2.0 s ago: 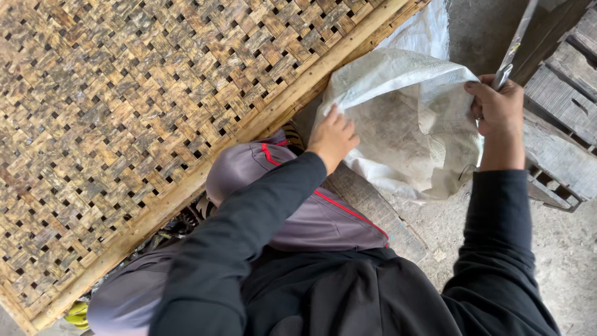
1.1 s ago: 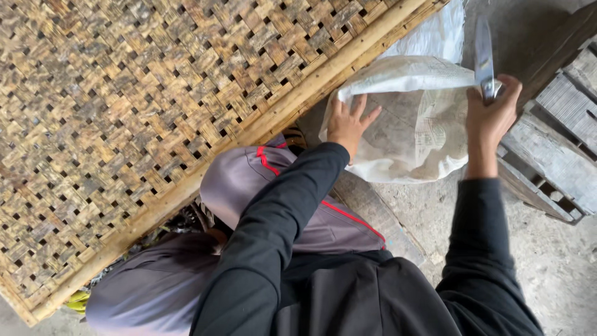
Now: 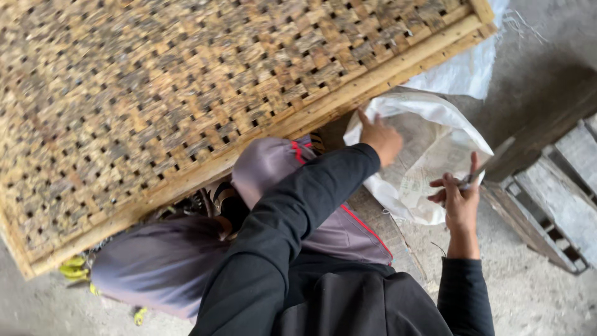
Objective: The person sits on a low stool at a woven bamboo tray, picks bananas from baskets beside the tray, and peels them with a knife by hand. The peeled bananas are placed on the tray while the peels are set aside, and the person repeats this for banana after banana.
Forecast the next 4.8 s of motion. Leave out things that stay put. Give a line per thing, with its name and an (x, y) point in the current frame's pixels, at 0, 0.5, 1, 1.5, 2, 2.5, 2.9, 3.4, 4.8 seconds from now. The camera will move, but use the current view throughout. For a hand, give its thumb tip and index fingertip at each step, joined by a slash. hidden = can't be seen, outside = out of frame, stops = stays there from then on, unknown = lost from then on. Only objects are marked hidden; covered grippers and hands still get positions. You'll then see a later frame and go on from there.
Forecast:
steel knife: (485, 166) hidden hidden hidden (157, 164) (66, 214) (34, 183) (33, 176) (45, 197)
small banana: hidden hidden hidden hidden outside (29, 188) (57, 170) (72, 165) (33, 188)
left hand: (390, 150)/(394, 137) outside outside (48, 310)/(36, 320) outside (43, 193)/(17, 182) (73, 179)/(35, 165) (84, 176)/(54, 162) (21, 192)/(30, 168)
right hand: (447, 172)/(477, 150) (273, 204)/(280, 175) (182, 165)/(179, 148) (179, 152)/(184, 138) (122, 158)/(131, 142) (29, 211)/(33, 179) (49, 196)/(37, 160) (53, 186)/(50, 159) (56, 194)/(44, 179)

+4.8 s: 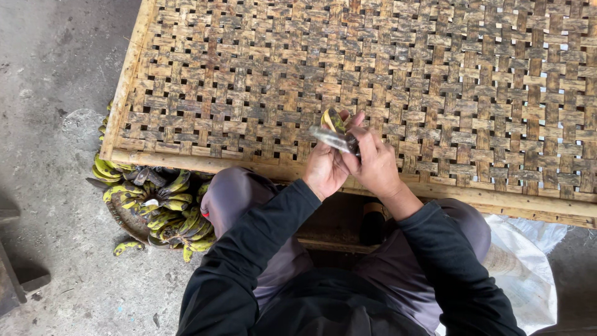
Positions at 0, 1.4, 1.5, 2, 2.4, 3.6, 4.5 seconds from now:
steel knife: (336, 141) outside (594, 279) (546, 202) (320, 168) (321, 154) (311, 125)
small banana: (335, 129) (320, 149) (320, 147) (332, 149) (313, 135) (336, 159) (331, 146)
banana peel: hidden (568, 274) (540, 289) hidden hidden hidden hidden
left hand: (325, 125)/(348, 113) (307, 123)/(327, 117) (306, 122)/(327, 117) (309, 127)/(329, 115) (288, 109)/(300, 103) (318, 130)/(332, 131) (319, 122)/(327, 120)
right hand: (345, 146)/(356, 129) outside (562, 282)/(558, 284) (546, 217)/(547, 205) (333, 184)/(334, 155) (341, 178)/(346, 152) (336, 143)/(334, 125)

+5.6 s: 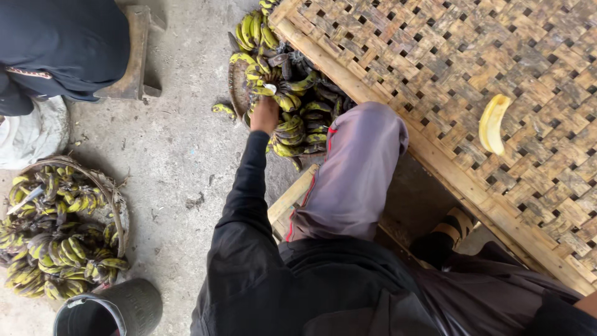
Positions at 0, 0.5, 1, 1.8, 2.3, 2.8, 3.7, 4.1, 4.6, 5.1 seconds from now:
steel knife: hidden hidden hidden outside (569, 194) (559, 158) outside (567, 159) outside (574, 162)
small banana: hidden hidden hidden (268, 87) (547, 155) (550, 164) (545, 169) (553, 171) (533, 109) (529, 152)
left hand: (281, 94)/(276, 93) (269, 106)/(250, 119) (279, 113)/(248, 120) (268, 78)/(269, 70) (555, 174)/(583, 141) (532, 176)/(560, 148) (530, 166)/(578, 140) (526, 161)/(589, 144) (520, 113)/(526, 86) (518, 129)/(550, 131)

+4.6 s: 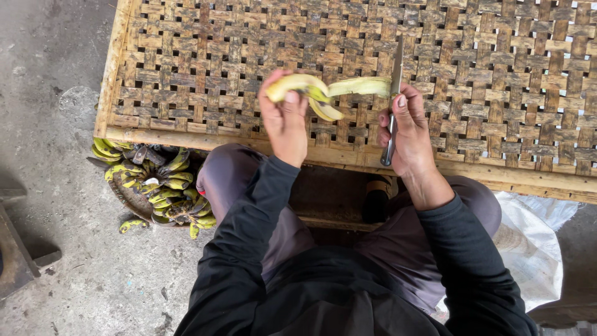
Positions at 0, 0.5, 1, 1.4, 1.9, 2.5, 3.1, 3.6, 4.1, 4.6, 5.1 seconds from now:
steel knife: (395, 98) (348, 104) (374, 105) (396, 97) (586, 166) (580, 202) (322, 98) (330, 103) (330, 97) (334, 93) (337, 89)
small banana: (297, 87) (332, 111) (336, 125) (343, 122) (353, 130) (344, 113) (321, 78) (330, 87) (343, 95) (349, 107) (349, 116)
banana peel: hidden hidden hidden (365, 113) (521, 157) hidden hidden hidden hidden hidden hidden
left hand: (292, 95)/(279, 75) (310, 101)/(330, 89) (326, 110)/(335, 101) (340, 121)/(342, 98) (342, 126)/(347, 100) (329, 87)/(342, 82) (292, 49)/(305, 43) (307, 56)/(320, 52) (323, 61)/(339, 60) (334, 70)/(349, 75) (346, 86)/(354, 83)
right hand: (401, 97)/(395, 89) (336, 131)/(354, 99) (348, 119)/(361, 115) (366, 117)/(379, 107) (547, 166)/(571, 157) (585, 207)/(590, 207) (333, 111)/(335, 80) (343, 119)/(345, 89) (350, 116)/(354, 89) (356, 115)/(362, 89) (358, 111)/(363, 89)

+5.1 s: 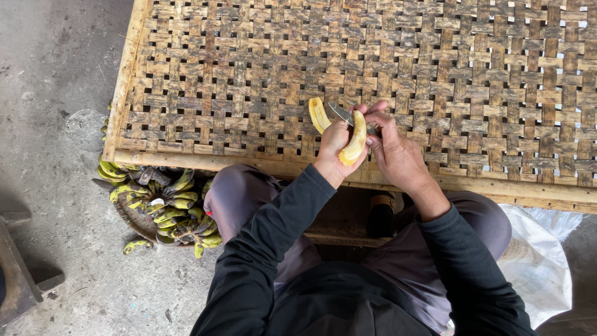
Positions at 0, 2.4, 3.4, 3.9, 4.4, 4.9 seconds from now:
steel knife: (346, 117) hidden (398, 133) (381, 135) (450, 124) (372, 141)
small banana: hidden hidden (374, 130) (383, 141) (345, 127) (362, 141)
left hand: (354, 112)/(362, 110) (191, 207)/(179, 207) (379, 144)/(380, 121) (380, 154)/(379, 128) (353, 135)/(350, 110) (350, 137)/(367, 123)

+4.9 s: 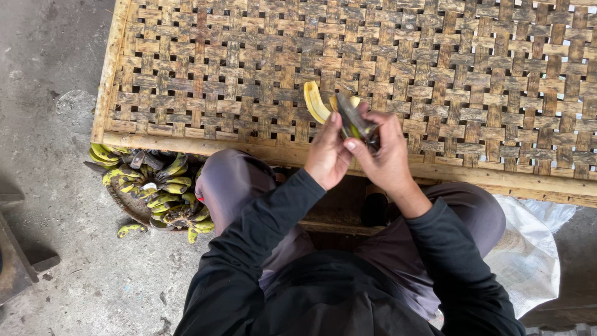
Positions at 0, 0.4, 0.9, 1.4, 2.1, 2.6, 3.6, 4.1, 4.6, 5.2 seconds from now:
steel knife: (354, 119) (347, 132) (391, 117) (414, 119) (438, 133) (388, 138) (304, 146) (308, 143) (305, 134) (314, 103)
small banana: (345, 119) (338, 117) (343, 129) (353, 123) (351, 123) (320, 119) (298, 115) (310, 123) (320, 132) (326, 131)
banana peel: hidden hidden hidden (375, 134) (393, 127) hidden hidden hidden hidden hidden
left hand: (332, 114)/(351, 102) (328, 123)/(347, 106) (335, 122)/(336, 108) (360, 134)/(359, 108) (348, 117)/(355, 102) (306, 92)/(320, 86) (273, 92)/(283, 87) (285, 99)/(298, 94) (304, 101)/(317, 102) (320, 100)/(331, 96)
right hand: (349, 138)/(367, 118) (350, 134)/(359, 124) (371, 124)/(375, 121) (396, 124)/(396, 120) (422, 133)/(421, 130) unknown

